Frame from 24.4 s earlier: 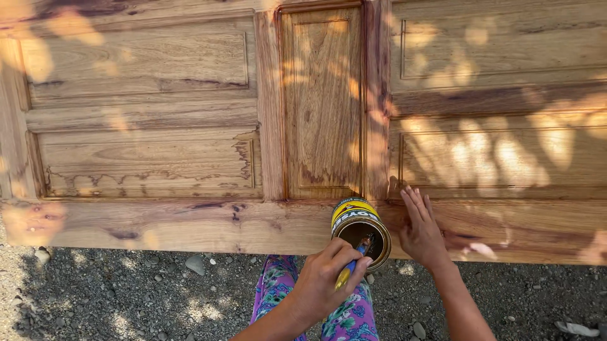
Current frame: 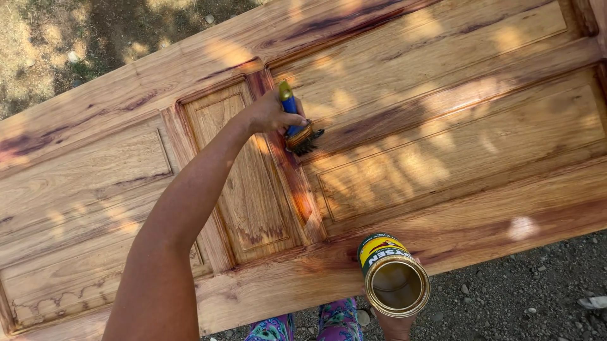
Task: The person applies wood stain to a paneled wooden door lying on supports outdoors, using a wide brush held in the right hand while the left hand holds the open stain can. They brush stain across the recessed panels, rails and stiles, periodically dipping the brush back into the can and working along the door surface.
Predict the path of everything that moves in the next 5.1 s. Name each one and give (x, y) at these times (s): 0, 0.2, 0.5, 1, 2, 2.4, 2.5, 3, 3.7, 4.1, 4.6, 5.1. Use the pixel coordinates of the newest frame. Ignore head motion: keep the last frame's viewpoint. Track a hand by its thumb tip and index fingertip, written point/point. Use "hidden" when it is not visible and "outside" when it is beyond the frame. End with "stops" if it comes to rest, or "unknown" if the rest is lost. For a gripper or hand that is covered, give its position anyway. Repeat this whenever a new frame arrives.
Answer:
paintbrush with blue and yellow handle: (294, 120) (261, 136) (274, 132) (309, 249) (421, 266) (407, 246) (405, 244) (413, 251) (415, 252) (416, 256) (417, 262) (396, 255)
open yellow can of wood stain: hidden (387, 275) (382, 271) (384, 261) (401, 238) (398, 239) (399, 239) (402, 237) (405, 240) (406, 240) (407, 242) (412, 237)
left hand: (304, 122)/(301, 119) (270, 133)/(268, 132) (275, 123)/(272, 124) (322, 251)/(320, 242) (434, 285)/(423, 271) (416, 261)/(414, 250) (416, 258)/(411, 249) (424, 268)/(421, 255) (426, 279)/(427, 259) (429, 276)/(420, 261) (429, 280)/(424, 267) (401, 254)/(399, 251)

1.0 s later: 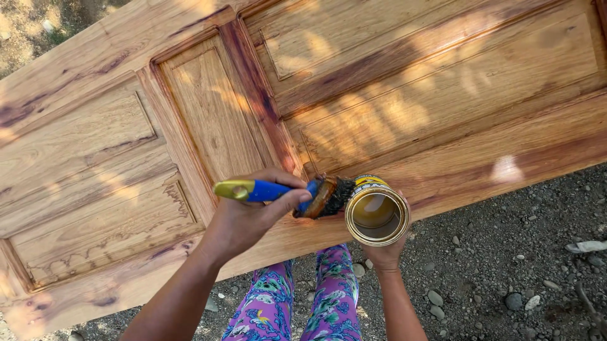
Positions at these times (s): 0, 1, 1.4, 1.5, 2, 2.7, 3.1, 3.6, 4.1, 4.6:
paintbrush with blue and yellow handle: (291, 195) (404, 207) (394, 191) (393, 189) (400, 195) (401, 195) (401, 198) (401, 204) (382, 200) (323, 102)
open yellow can of wood stain: (377, 211) (392, 186) (390, 188) (390, 188) (394, 186) (397, 189) (398, 189) (399, 190) (405, 187) (413, 177)
left hand: (304, 196)/(302, 188) (417, 224)/(406, 211) (404, 205)/(402, 194) (403, 202)/(398, 193) (411, 211)/(408, 199) (411, 221)/(412, 201) (413, 217)/(404, 204) (413, 221)/(408, 209) (388, 198)/(385, 196) (307, 92)/(314, 97)
right hand: (349, 228)/(403, 201) (369, 203)/(427, 175) (366, 203)/(424, 176) (365, 203)/(424, 176) (368, 203)/(428, 176) (368, 207)/(431, 177) (369, 206)/(431, 179) (371, 207)/(432, 179) (374, 206)/(424, 179) (381, 194)/(421, 171)

